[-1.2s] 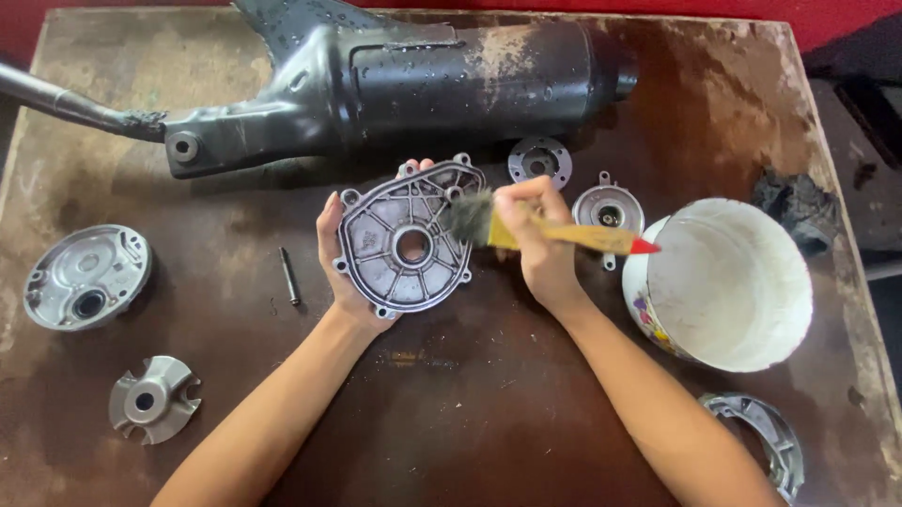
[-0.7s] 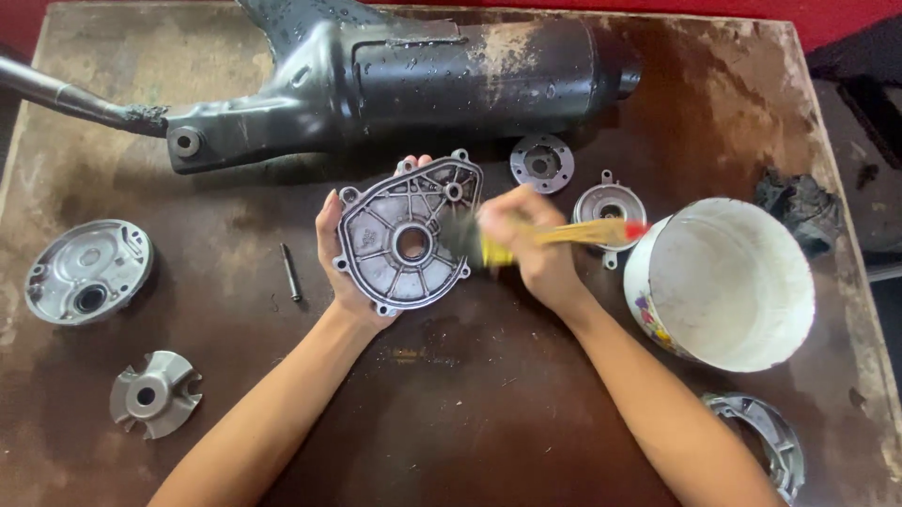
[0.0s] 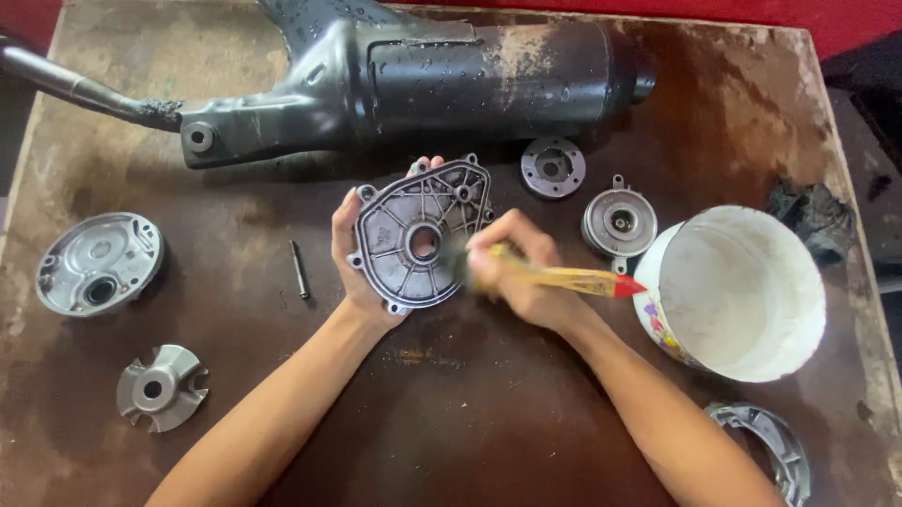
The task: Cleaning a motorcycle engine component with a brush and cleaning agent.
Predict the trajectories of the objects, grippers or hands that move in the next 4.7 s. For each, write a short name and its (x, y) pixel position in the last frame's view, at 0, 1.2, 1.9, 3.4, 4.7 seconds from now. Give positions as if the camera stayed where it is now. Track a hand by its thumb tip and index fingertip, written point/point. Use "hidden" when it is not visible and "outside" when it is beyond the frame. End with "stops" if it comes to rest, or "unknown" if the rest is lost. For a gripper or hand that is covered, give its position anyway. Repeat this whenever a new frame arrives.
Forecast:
ribbed aluminum gearbox cover: (420, 237) (434, 250) (421, 237) (428, 240) (419, 237)
yellow paintbrush with red tip: (536, 275) (515, 232) (526, 291) (553, 252) (572, 231)
left hand: (351, 188)/(428, 160) (370, 196)/(452, 172) (350, 190)/(428, 159) (359, 187)/(442, 162) (344, 186)/(426, 158)
right hand: (479, 256)/(479, 250) (446, 209)/(437, 196) (471, 273)/(468, 257) (508, 226)/(503, 212) (534, 197)/(521, 191)

